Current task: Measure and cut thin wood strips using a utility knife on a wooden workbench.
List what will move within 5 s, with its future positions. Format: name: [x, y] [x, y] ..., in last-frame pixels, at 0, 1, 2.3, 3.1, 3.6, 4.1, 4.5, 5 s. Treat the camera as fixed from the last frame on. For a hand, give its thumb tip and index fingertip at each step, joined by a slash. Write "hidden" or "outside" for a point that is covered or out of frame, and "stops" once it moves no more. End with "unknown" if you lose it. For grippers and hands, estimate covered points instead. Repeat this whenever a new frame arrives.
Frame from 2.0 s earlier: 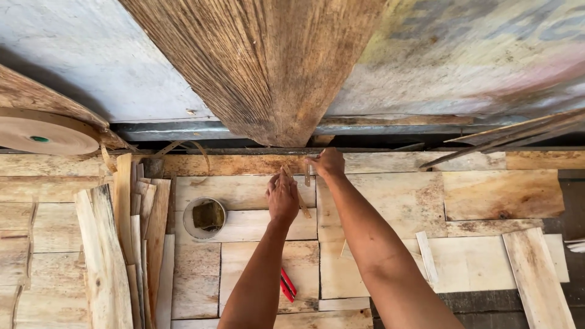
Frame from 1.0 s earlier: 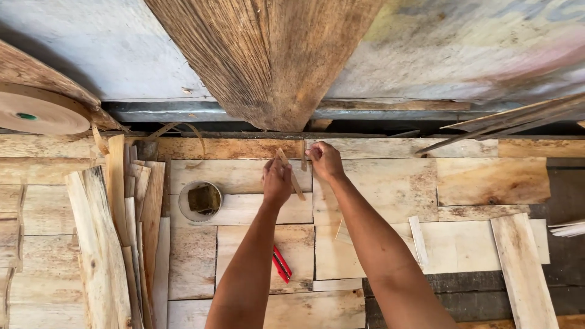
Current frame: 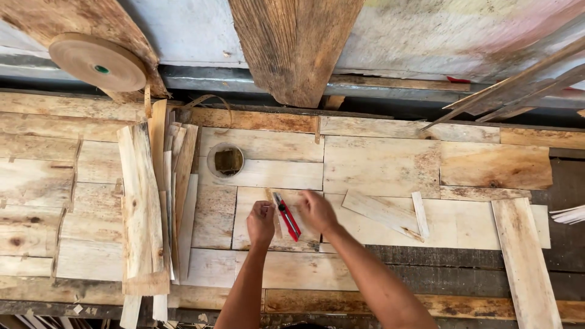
red utility knife: [287, 217] [337, 158] [336, 148] [334, 153] [323, 153] [315, 153] [315, 153] [312, 147]
long brown paper tape strip: [274, 214] [254, 210] stops
left hand: [273, 204]/[271, 205] [299, 175]/[292, 158] [291, 176]/[286, 158] [303, 187]/[290, 163] [301, 187]/[289, 162] [304, 178]/[296, 161] stops
right hand: [300, 202]/[300, 196] [329, 170]/[337, 167] [327, 162]/[336, 161] [330, 165]/[336, 163] [328, 165]/[325, 154] [324, 169]/[313, 157] [325, 169]/[313, 157] [327, 157]/[309, 149]

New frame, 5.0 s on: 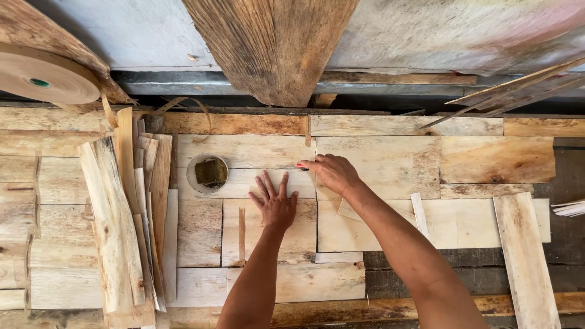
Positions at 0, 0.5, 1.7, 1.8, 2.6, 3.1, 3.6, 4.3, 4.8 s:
red utility knife: [304, 166] [304, 169] [310, 169] [309, 169] [315, 171] [320, 170] [324, 171] [342, 168] [339, 160]
right hand: [321, 170]/[301, 161] [322, 172]/[302, 164] [329, 172]/[309, 165] [331, 171]/[309, 164] [332, 172]/[316, 166] [338, 173]/[321, 165] [343, 174]/[325, 165] [346, 180]/[342, 167] [338, 165]/[338, 159]

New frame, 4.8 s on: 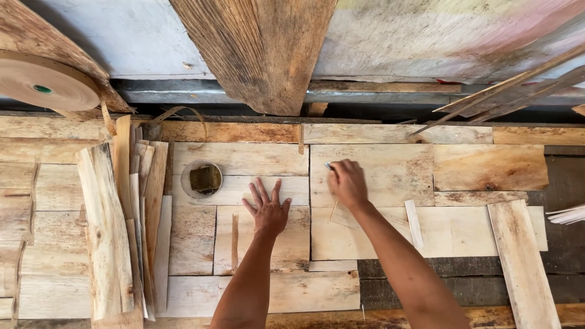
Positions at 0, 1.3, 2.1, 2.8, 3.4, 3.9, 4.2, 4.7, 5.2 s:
red utility knife: [332, 168] [336, 173] [335, 196] [335, 205] [329, 224] [325, 228] [323, 250] stops
long brown paper tape strip: [235, 241] [235, 241] [235, 241] [235, 241] [235, 241] [235, 241] [235, 241] [235, 241] [216, 227]
left hand: [289, 198]/[279, 180] [290, 197]/[280, 179] [300, 196]/[297, 176] [303, 203]/[299, 179] [294, 202]/[292, 184] [271, 230]/[270, 221] [222, 243]/[220, 248] [234, 251]/[226, 249] [222, 232]/[219, 233]
right hand: [331, 172]/[331, 166] [336, 182]/[342, 168] [332, 204]/[338, 191] [331, 211]/[338, 198] [324, 229]/[333, 215] [319, 234]/[331, 214] [283, 238]/[285, 235] [244, 253]/[245, 245] [231, 207]/[236, 201]

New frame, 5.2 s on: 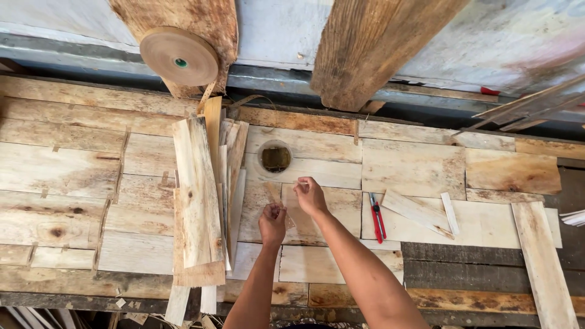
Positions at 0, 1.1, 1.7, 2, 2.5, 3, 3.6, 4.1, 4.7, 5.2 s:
plastic cup with sponge: [274, 157] [377, 172] [430, 177] stops
long brown paper tape strip: [279, 203] [342, 191] [384, 204] [404, 198] [425, 182] [419, 169] [422, 171] [432, 172] [417, 181] [420, 179]
left hand: [285, 208]/[281, 208] [339, 205]/[339, 206] [379, 213]/[379, 207] [392, 212]/[391, 207] [409, 193]/[406, 201] [410, 177]/[402, 186] [410, 177]/[405, 187] [408, 184]/[412, 190] [410, 180]/[392, 166] [415, 186]/[407, 186]
right hand: [296, 185]/[298, 181] [380, 185]/[380, 188] [423, 198]/[417, 207] [406, 210]/[401, 208] [419, 186]/[416, 188] [420, 174]/[441, 173] [431, 174]/[454, 178] [424, 181]/[418, 180] stops

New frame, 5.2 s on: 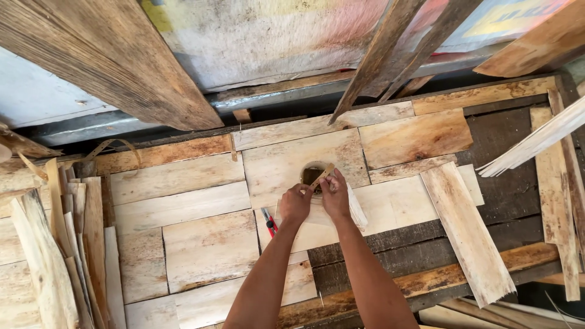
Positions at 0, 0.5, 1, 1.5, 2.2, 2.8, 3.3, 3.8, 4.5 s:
long brown paper tape strip: [322, 177] [323, 170] [319, 164] [318, 165] [310, 178] [304, 202] [302, 212] stops
left hand: [312, 188]/[308, 189] [309, 185]/[302, 191] [307, 185]/[302, 191] [305, 185]/[300, 190] [306, 202]/[303, 205] [300, 223]/[297, 227] [295, 237]/[293, 243] [291, 239]/[290, 244] [289, 239]/[288, 244]
right hand: [321, 178]/[323, 179] [311, 180]/[331, 176] [305, 184]/[333, 176] [304, 184]/[334, 175] [304, 184]/[336, 175] [303, 186]/[333, 175] [303, 186]/[330, 179] [318, 178]/[320, 179] [309, 184]/[313, 185]

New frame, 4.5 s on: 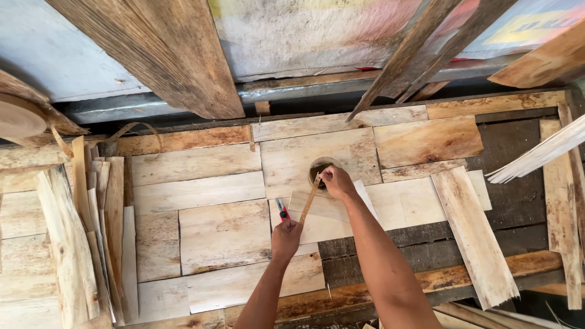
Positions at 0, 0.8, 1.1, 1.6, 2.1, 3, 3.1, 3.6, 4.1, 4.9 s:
long brown paper tape strip: [310, 199] [279, 191] [269, 181] [270, 175] [270, 175] [267, 169] stops
left hand: [301, 224]/[299, 229] [280, 218]/[282, 226] [265, 199]/[264, 204] [260, 169]/[257, 150] stops
right hand: [320, 174]/[324, 176] [281, 163]/[283, 162] [271, 153]/[272, 153] [273, 150]/[272, 149] [273, 149]/[275, 150] [264, 141]/[266, 142] [264, 141]/[266, 141] [264, 141]/[266, 141] [265, 143]/[266, 140] [265, 142]/[268, 135]

